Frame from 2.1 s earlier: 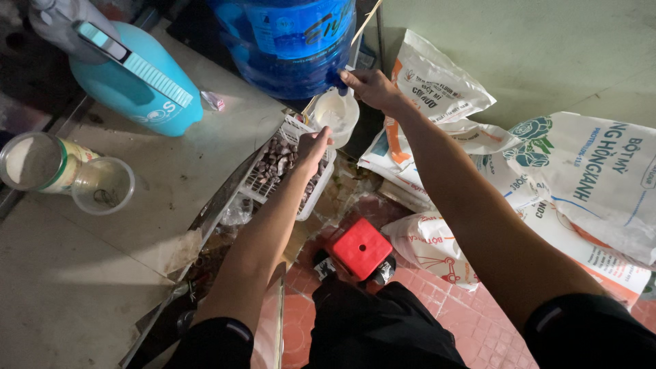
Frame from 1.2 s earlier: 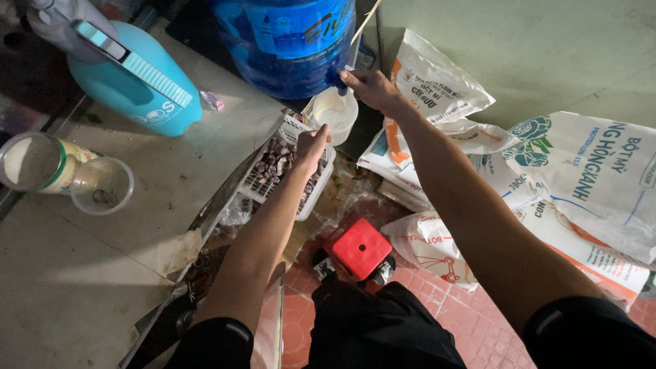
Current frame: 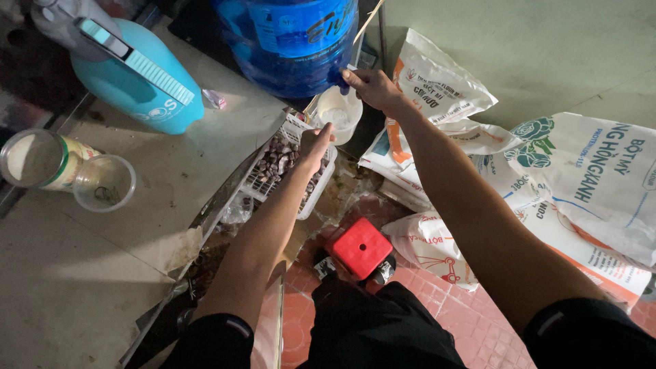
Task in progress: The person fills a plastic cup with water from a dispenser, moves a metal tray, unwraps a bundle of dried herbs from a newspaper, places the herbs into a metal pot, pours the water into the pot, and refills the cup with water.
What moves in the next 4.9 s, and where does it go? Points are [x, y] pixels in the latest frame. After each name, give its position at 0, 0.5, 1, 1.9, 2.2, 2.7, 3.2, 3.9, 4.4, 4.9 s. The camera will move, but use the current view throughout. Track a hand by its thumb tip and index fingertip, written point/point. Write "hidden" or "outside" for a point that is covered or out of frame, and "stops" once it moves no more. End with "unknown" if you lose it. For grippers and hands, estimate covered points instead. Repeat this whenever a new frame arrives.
translucent plastic measuring cup: [338, 114] [339, 113] [339, 113] [339, 113] [338, 113] [357, 122] [439, 171] outside outside outside
left hand: [331, 125]/[334, 136] [331, 124]/[335, 132] [332, 124]/[334, 139] [333, 125]/[335, 140] [332, 126]/[334, 139] [347, 135]/[347, 146] [424, 180]/[418, 190] outside/[645, 327] outside outside
right hand: [342, 73]/[344, 87] [342, 72]/[346, 89] [342, 73]/[345, 88] [343, 74]/[345, 90] [347, 74]/[346, 91] [414, 122]/[396, 128] [502, 216]/[480, 215] outside outside outside

